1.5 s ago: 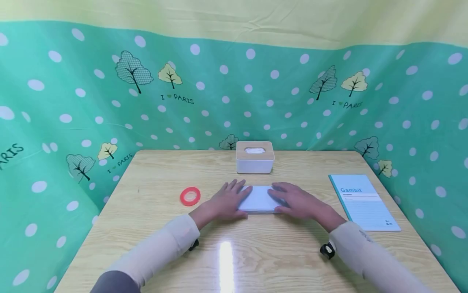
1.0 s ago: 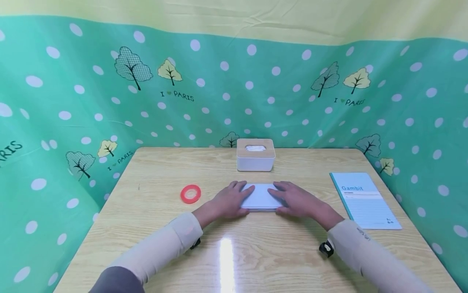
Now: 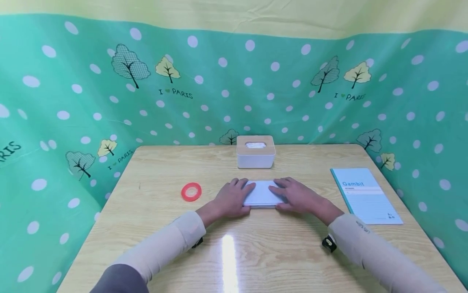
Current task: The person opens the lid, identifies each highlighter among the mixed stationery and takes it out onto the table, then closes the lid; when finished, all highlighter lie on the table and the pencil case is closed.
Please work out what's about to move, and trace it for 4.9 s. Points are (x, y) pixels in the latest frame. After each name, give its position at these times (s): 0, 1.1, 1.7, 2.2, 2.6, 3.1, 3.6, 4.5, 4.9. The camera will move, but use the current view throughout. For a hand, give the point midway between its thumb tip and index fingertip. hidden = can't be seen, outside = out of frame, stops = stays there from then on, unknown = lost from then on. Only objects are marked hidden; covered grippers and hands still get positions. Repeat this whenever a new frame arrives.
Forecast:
pale blue hinged pencil case: (262, 195) (262, 194) (261, 191) (261, 187) stops
left hand: (251, 196) (236, 188) (230, 186) stops
right hand: (270, 198) (275, 187) (282, 170) (286, 162) (288, 162) (289, 162) (276, 173) (265, 187) (265, 189)

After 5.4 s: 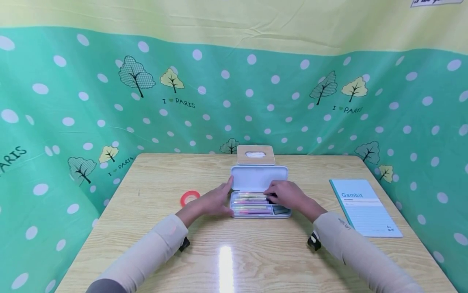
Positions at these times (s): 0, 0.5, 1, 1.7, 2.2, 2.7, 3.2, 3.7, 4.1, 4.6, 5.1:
pale yellow highlighter: (256, 195) (257, 194) (264, 191) (288, 183) (304, 183) (307, 187) stops
right hand: (264, 197) (267, 196) (274, 194) (298, 185) (317, 186) (320, 190) (320, 192) (319, 193) (321, 191) (311, 188) (292, 189)

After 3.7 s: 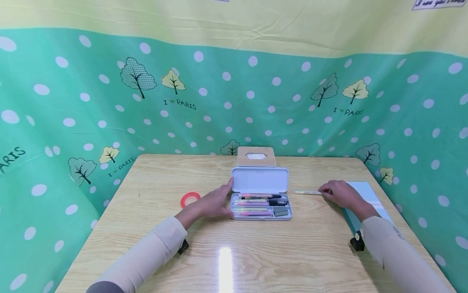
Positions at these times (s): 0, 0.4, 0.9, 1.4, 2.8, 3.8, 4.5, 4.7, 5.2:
peach-pink highlighter: hidden hidden hidden (256, 195) (257, 194) (261, 189) (278, 187) (285, 187) (297, 187)
right hand: (320, 195) (322, 193) (312, 190) (293, 191) (264, 197) (270, 192) (288, 191) (294, 190) (309, 191)

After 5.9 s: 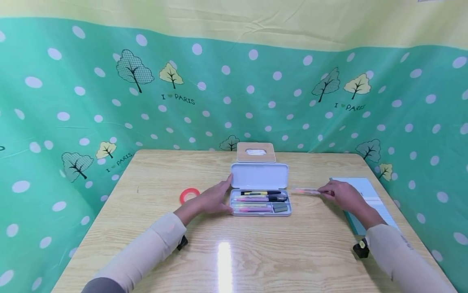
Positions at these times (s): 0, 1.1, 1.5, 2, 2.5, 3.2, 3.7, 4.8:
right hand: (319, 195) (321, 195) (321, 195) (315, 191) (297, 191) (276, 192) (263, 196) (258, 200)

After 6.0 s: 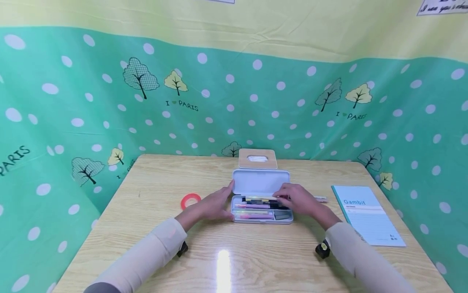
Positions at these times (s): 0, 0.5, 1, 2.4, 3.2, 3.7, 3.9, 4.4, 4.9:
pale yellow highlighter: (263, 198) (279, 199) (297, 199) (315, 207) (318, 210) (322, 212) stops
right hand: (273, 200) (288, 200) (305, 201) (323, 206) (325, 206) (324, 205) (321, 204) (304, 201) (285, 201)

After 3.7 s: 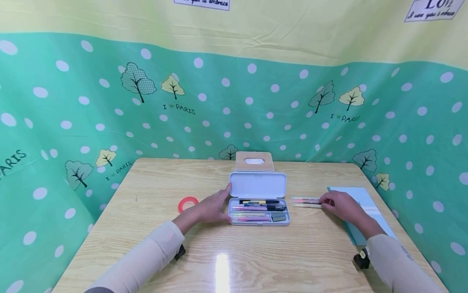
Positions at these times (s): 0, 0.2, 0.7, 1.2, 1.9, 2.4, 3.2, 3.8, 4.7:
lilac-pink highlighter: (251, 208) (251, 208) (251, 208) (251, 208) (251, 208) (251, 208) (253, 208) (263, 204) (289, 199)
right hand: (320, 206) (317, 205) (300, 202) (282, 202) (261, 208) (259, 212) (261, 210) (272, 207) (299, 203)

